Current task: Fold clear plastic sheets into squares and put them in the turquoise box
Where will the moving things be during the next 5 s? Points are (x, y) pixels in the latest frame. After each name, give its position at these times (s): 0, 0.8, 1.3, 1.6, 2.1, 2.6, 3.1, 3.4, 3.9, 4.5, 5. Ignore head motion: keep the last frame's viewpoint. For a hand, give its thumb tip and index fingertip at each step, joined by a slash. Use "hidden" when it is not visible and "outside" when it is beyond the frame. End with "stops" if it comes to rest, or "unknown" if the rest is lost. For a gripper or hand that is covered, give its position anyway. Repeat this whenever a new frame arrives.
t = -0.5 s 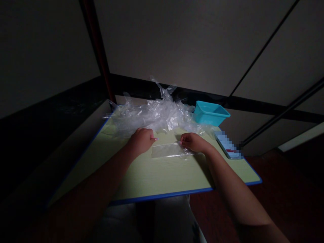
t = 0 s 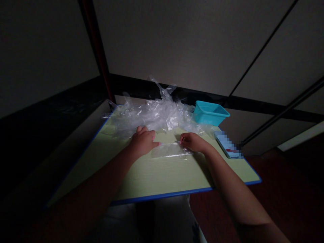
left hand: (159, 145)/(153, 142) (165, 146)/(164, 146) (168, 151)/(164, 149) (169, 151)/(164, 149) (169, 154)/(163, 149) (171, 155)/(163, 148) (171, 155)/(163, 147) (171, 155)/(166, 147) (170, 153)/(176, 147) (169, 158)/(172, 144) unknown

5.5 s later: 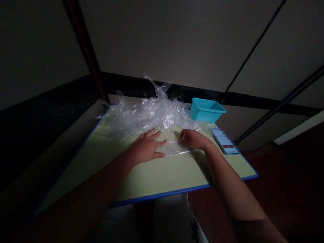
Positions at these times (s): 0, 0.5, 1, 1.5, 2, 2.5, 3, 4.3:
right hand: (182, 142)/(181, 140) (192, 140)/(189, 139) (189, 136)/(192, 139) (199, 138)/(199, 140) (202, 138)/(198, 139) (183, 132)/(182, 132) (171, 150)/(166, 135) unknown

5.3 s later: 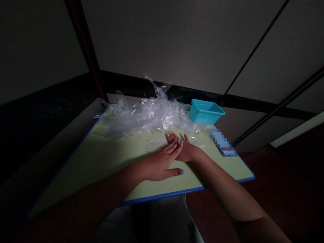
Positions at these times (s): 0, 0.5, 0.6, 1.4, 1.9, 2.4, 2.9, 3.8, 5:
left hand: (183, 174)/(183, 145) (183, 169)/(181, 144) (183, 169)/(181, 144) (180, 164)/(176, 143) (183, 169)/(189, 145) (179, 163)/(184, 144) unknown
right hand: (168, 153)/(166, 135) (166, 157)/(163, 139) (166, 157)/(162, 140) (166, 156)/(166, 135) (167, 158)/(163, 140) (165, 158)/(164, 137) (165, 157)/(164, 136) (168, 147)/(166, 136) (167, 148)/(166, 135)

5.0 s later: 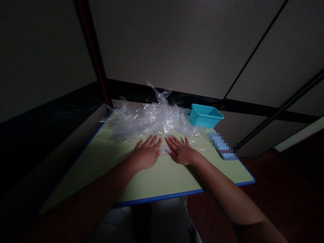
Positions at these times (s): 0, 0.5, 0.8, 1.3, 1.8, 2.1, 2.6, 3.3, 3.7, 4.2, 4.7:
clear plastic sheet: (166, 150) (163, 149) (161, 149) (164, 148) (165, 149) (168, 149) (170, 149) stops
left hand: (160, 152)/(162, 140) (156, 150)/(160, 141) (151, 154)/(154, 143) (158, 151)/(164, 141) (161, 154)/(165, 143) unknown
right hand: (168, 151)/(166, 139) (167, 152)/(166, 139) (167, 152)/(165, 139) (166, 152)/(165, 140) (167, 152)/(165, 140) (171, 151)/(170, 136) (171, 156)/(172, 138) (175, 161)/(177, 146) (187, 157)/(188, 144) (198, 153)/(202, 144) (179, 159)/(180, 147)

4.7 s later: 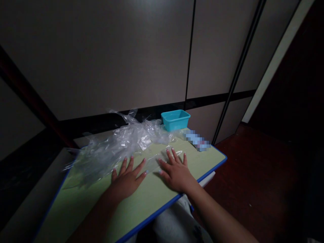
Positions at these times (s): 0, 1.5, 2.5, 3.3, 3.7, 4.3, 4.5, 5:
right hand: (159, 172)/(160, 159) (177, 157)/(179, 148) (143, 171)/(144, 156) (162, 158)/(158, 149) (164, 153)/(162, 144) (167, 147)/(165, 138) (163, 158)/(158, 149) (162, 145)/(163, 145)

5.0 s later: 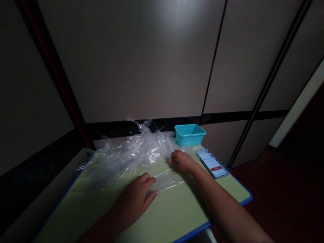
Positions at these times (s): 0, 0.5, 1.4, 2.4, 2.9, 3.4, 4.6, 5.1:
clear plastic sheet: (162, 182) (164, 179) (167, 179) stops
left hand: (155, 191)/(158, 185) (156, 186)/(154, 186) (158, 188)/(163, 180) (161, 206)/(169, 186) (161, 207)/(168, 186) (163, 203)/(170, 183) (162, 201)/(169, 185) (164, 205)/(169, 185)
right hand: (172, 161)/(173, 161) (175, 161)/(178, 162) (173, 164)/(175, 162) (173, 173)/(171, 164) (173, 170)/(174, 169) (176, 170)/(173, 169) (178, 173)/(174, 171) (178, 175)/(175, 175)

